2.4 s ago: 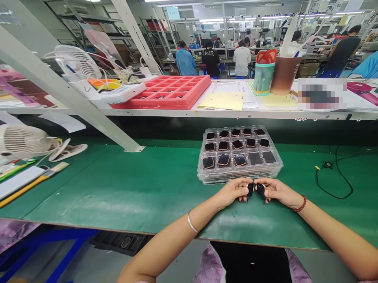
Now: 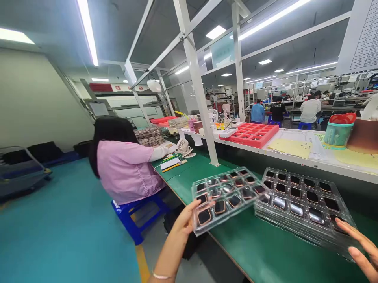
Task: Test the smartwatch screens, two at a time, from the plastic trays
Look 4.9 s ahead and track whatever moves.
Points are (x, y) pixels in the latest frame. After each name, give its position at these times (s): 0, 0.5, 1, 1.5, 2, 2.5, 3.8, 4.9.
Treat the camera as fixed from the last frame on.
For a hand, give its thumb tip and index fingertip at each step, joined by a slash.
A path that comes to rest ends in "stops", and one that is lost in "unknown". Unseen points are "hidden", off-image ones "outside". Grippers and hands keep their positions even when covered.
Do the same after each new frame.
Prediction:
clear plastic tray of watches: (227, 197) (200, 184) stops
square smartwatch body: (247, 193) (217, 178) stops
square smartwatch body: (259, 189) (223, 174) stops
square smartwatch body: (270, 174) (270, 174) (270, 174) (270, 172) (282, 193) (302, 242) (298, 238) (296, 237)
square smartwatch body: (282, 177) (282, 177) (282, 177) (283, 177) (295, 193) (321, 245) (321, 250) (319, 250)
left hand: (204, 200)/(210, 198) (183, 186)/(179, 184) (261, 176)/(264, 172) (273, 172)/(271, 168) (280, 198)/(285, 195) (301, 244)/(311, 240) (302, 241)/(305, 241) (301, 244)/(303, 242)

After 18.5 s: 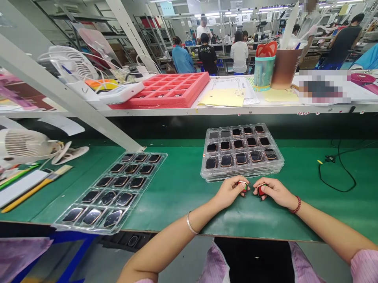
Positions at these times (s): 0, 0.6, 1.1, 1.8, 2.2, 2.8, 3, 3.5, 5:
square smartwatch body: (261, 189) (261, 185) (260, 186) (261, 186) (262, 187) (262, 186) (261, 185) (261, 186) (268, 179)
left hand: (247, 184)/(250, 184) (246, 189)/(249, 181) (246, 190)/(248, 181) (247, 187)/(249, 179) (248, 186)/(251, 183) (247, 187)/(251, 178) (246, 189)/(251, 177) (244, 193)/(251, 178) (244, 193)/(248, 174)
right hand: (259, 187)/(253, 188) (260, 191)/(254, 183) (261, 193)/(253, 183) (261, 194)/(254, 185) (258, 191)/(255, 188) (259, 191)/(255, 184) (260, 191)/(255, 184) (261, 194)/(254, 182) (269, 190)/(260, 170)

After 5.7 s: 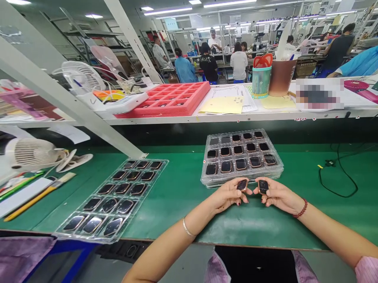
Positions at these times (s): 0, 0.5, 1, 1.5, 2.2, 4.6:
square smartwatch body: (242, 186) (245, 191) (246, 193) (246, 193) (245, 193) hidden
left hand: (242, 192)/(248, 182) (248, 198)/(251, 184) stops
right hand: (265, 191)/(257, 182) (260, 200)/(255, 190) (261, 199)/(255, 191) (261, 198)/(255, 191) (260, 200)/(255, 192) (268, 185)/(257, 181)

